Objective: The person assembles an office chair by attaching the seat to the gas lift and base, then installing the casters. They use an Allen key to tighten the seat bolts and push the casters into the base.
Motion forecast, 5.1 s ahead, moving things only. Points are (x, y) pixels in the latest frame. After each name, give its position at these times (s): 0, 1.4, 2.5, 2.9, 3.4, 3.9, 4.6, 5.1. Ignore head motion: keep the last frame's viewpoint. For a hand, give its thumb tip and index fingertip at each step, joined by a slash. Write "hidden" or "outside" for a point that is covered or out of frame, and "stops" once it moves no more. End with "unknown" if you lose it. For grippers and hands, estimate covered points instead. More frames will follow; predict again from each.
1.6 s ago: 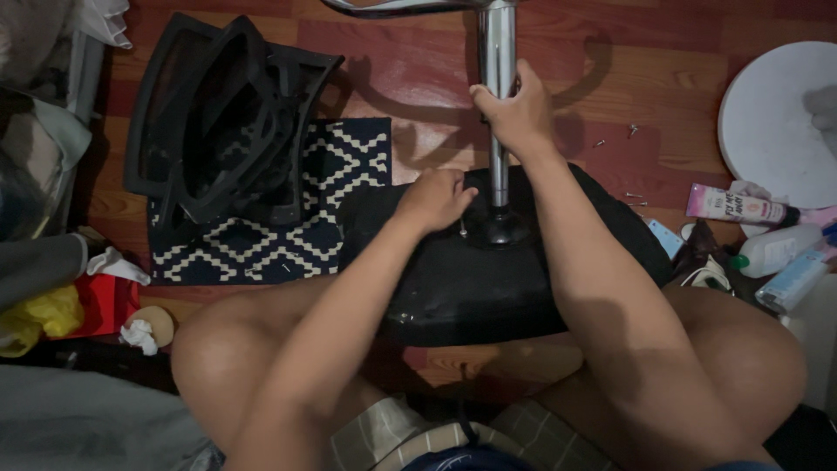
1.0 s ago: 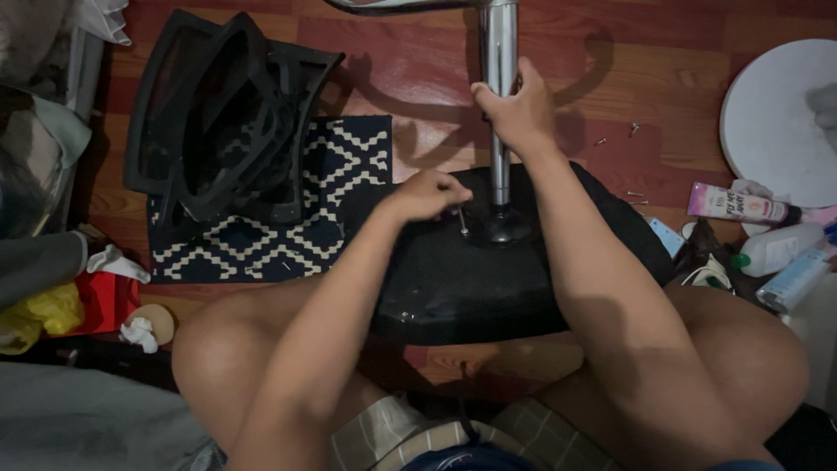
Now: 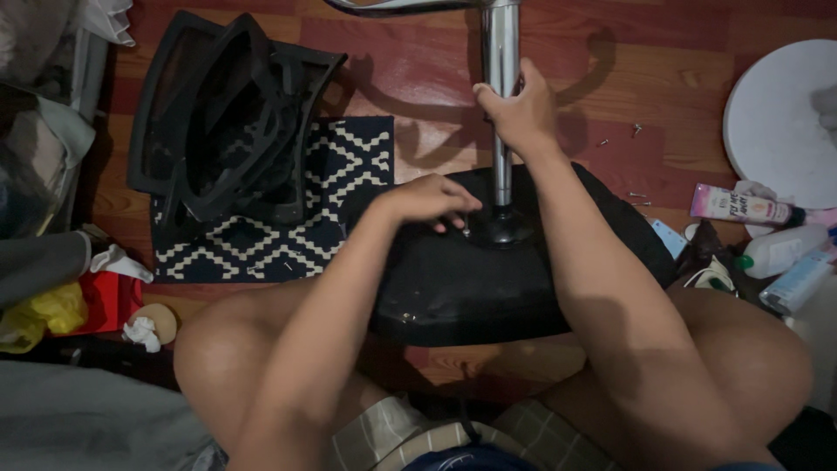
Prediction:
small metal Allen key: (466, 220) (465, 217) hidden hidden hidden hidden (448, 164) (456, 138)
small silver bolt: (466, 233) (467, 234) hidden hidden hidden hidden (436, 162) (445, 137)
left hand: (471, 208)/(473, 210) (463, 201)/(453, 202) (465, 231)/(461, 230) (467, 231)/(467, 229) (465, 234)/(467, 229) (469, 234)/(465, 227) (454, 167)/(445, 171) (446, 137)/(444, 135)

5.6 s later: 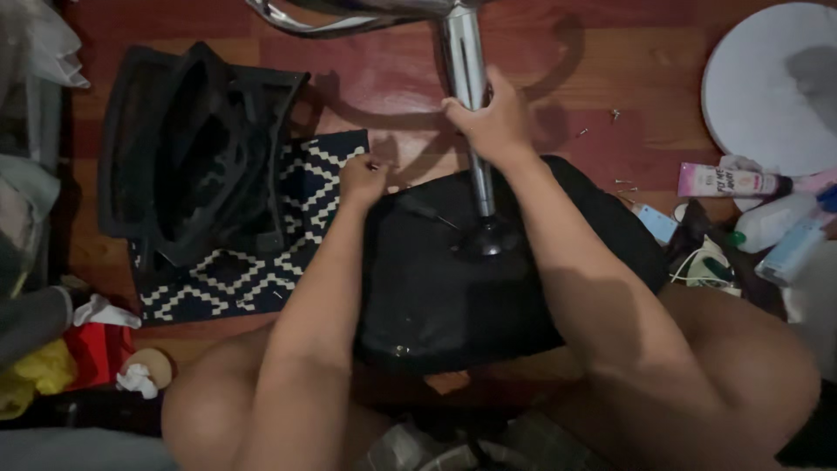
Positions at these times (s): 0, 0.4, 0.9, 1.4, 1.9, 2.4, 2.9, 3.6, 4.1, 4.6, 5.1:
black padded chair seat: (494, 268) (494, 268) (494, 268) (494, 268) (472, 280) (511, 278) (510, 272) (420, 249) (302, 149) (315, 56) (317, 66)
chrome five-leg chair base with gas lift: (464, 55) (460, 55) (460, 51) (468, 41) (504, 30) outside outside outside outside outside (774, 6)
small metal Allen key: hidden hidden hidden hidden (439, 300) (448, 274) (482, 255) hidden hidden hidden (56, 6)
left hand: (389, 166)/(382, 165) (383, 163)/(380, 165) (392, 172)/(403, 165) (398, 203)/(414, 199) (439, 376)/(432, 326) (464, 339)/(446, 298) (447, 313)/(466, 280) (332, 270)/(359, 222) (100, 168)/(80, 111) (212, 63)/(129, 9) (202, 44)/(149, 65)
right hand: (447, 105)/(475, 92) (441, 103)/(467, 85) (443, 101)/(466, 89) (456, 96)/(465, 85) (484, 84)/(491, 67) (746, 8)/outside (789, 36)/(818, 9) (775, 9)/outside (758, 16)/(757, 13) (744, 21)/(731, 29) (735, 24)/(722, 32)

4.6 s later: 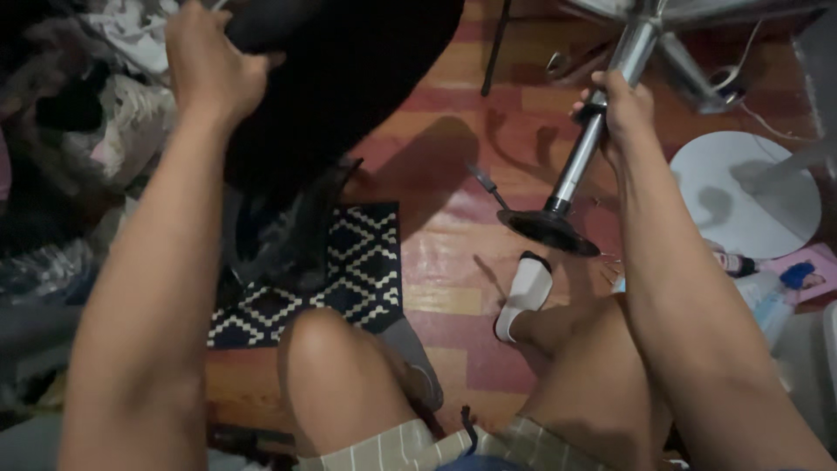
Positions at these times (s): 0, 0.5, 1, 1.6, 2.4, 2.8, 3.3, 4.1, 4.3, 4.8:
black padded chair seat: (333, 65) (333, 72) (340, 80) (344, 84) (344, 66) (347, 81) (355, 59) (354, 80) (350, 81) (326, 103)
chrome five-leg chair base with gas lift: (633, 55) (617, 64) (570, 100) (526, 128) (476, 105) (470, 118) (489, 114) (491, 137) (496, 140) (504, 151)
small metal Allen key: hidden (210, 15) (228, 42) (245, 62) (265, 42) (265, 44) (272, 17) (266, 22) (261, 35) (239, 86)
left hand: (275, 59)/(242, 24) (273, 46)/(242, 54) (287, 58)/(270, 70) (297, 73)/(289, 86) (310, 49)/(297, 57) (309, 55)/(295, 66) (315, 29)/(295, 33) (301, 36)/(293, 38) (290, 43)/(286, 46) (256, 95)/(254, 103)
right hand: (599, 75)/(597, 83) (594, 77)/(592, 84) (566, 94)/(556, 108) (542, 120)/(531, 136) (523, 118)/(511, 131) (531, 96)/(517, 96) (538, 112)/(525, 102) (537, 119)/(528, 114) (556, 119)/(545, 118) (564, 135)/(553, 146)

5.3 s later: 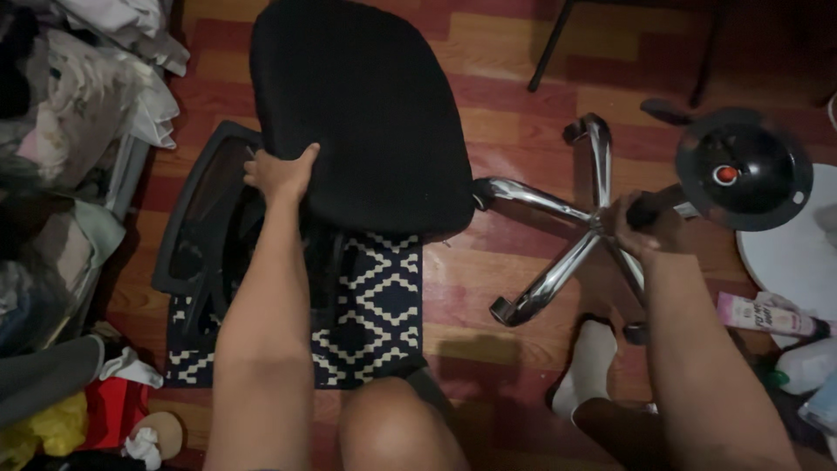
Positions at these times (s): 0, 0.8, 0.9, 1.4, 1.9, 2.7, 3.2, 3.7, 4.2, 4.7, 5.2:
black padded chair seat: (362, 120) (364, 125) (379, 132) stops
chrome five-leg chair base with gas lift: (615, 217) (619, 214) (618, 216) (655, 236) (655, 236) (659, 225) (662, 224) (675, 226) (669, 222) (628, 229) (656, 217)
small metal Allen key: (250, 152) (263, 144) (302, 135) hidden hidden hidden hidden hidden hidden hidden hidden
left hand: (316, 148)/(260, 154) (334, 169)/(273, 139) (358, 171)/(319, 141) (543, 207)/(556, 197) (648, 227)/(664, 219) (630, 234)/(622, 199) (648, 233)/(648, 202) (650, 229)/(650, 208) (730, 211)/(711, 186) (661, 207)/(654, 180) (642, 216)/(641, 187)
right hand: (654, 197)/(646, 193) (666, 198)/(621, 203) (655, 192)/(616, 202) (661, 216)/(652, 217) (768, 216)/(774, 199) (689, 209)/(691, 195) (690, 218)/(689, 204) (702, 216)/(722, 174) (661, 261)/(655, 235) (627, 283)/(629, 261) (649, 272)/(657, 260)

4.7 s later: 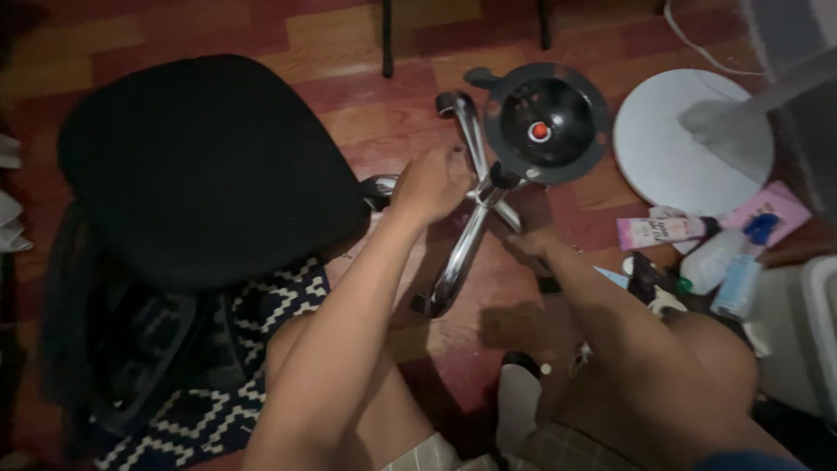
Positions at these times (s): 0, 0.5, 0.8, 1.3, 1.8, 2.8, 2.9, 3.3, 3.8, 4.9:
chrome five-leg chair base with gas lift: (489, 192) (492, 179) (500, 172) (505, 168) (500, 163) (469, 168) stops
left hand: (468, 174)/(459, 149) (460, 186)/(455, 158) (461, 165)/(449, 155) (439, 169)/(451, 154) (458, 108)/(433, 100) (434, 96)/(438, 115) (430, 96)/(437, 114) (415, 94)/(421, 109) (407, 101)/(411, 117) (418, 109)/(412, 109)
right hand: (503, 243)/(502, 222) (517, 228)/(524, 213) (522, 217)/(539, 208) (541, 224)/(562, 208) (537, 213)/(557, 207) (508, 217)/(531, 204) (507, 213)/(530, 187) (466, 210)/(468, 223) (468, 194)/(468, 200) (468, 192)/(467, 197)

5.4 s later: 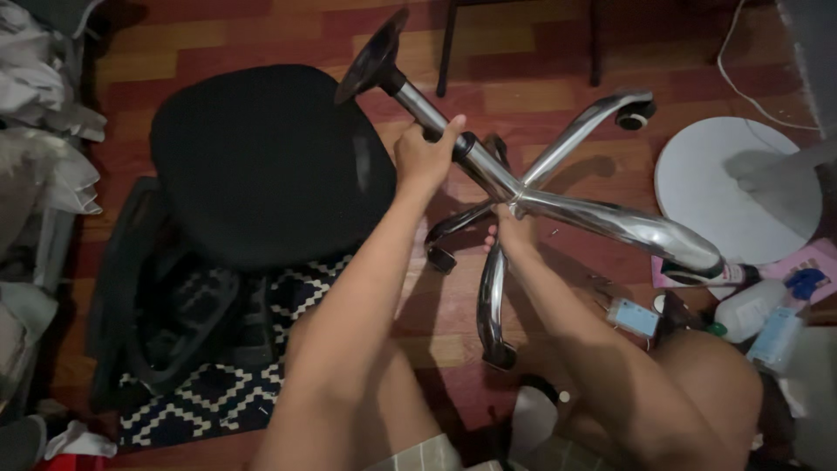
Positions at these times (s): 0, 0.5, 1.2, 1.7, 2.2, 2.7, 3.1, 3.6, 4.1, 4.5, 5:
chrome five-leg chair base with gas lift: (496, 178) (495, 177) (491, 174) (490, 174) (491, 174) (490, 175) (487, 174) (489, 176) (495, 172) (514, 152) (554, 167)
left hand: (461, 119)/(443, 137) (450, 124)/(446, 114) (447, 118)/(431, 124) (441, 107)/(420, 113) (433, 112)/(432, 106) (426, 115)/(425, 100) (431, 106)/(416, 118) (431, 125)/(427, 109) (432, 144)/(423, 153) (478, 184)/(474, 180) (511, 142)/(503, 112)
right hand: (496, 207)/(497, 211) (495, 206)/(497, 211) (492, 206)/(493, 210) (491, 207)/(494, 210) (494, 204)/(493, 209) (490, 204)/(491, 208) (487, 206)/(493, 210) (492, 206)/(494, 209) (507, 200)/(514, 203) (530, 183)/(529, 206) (568, 184)/(602, 143)

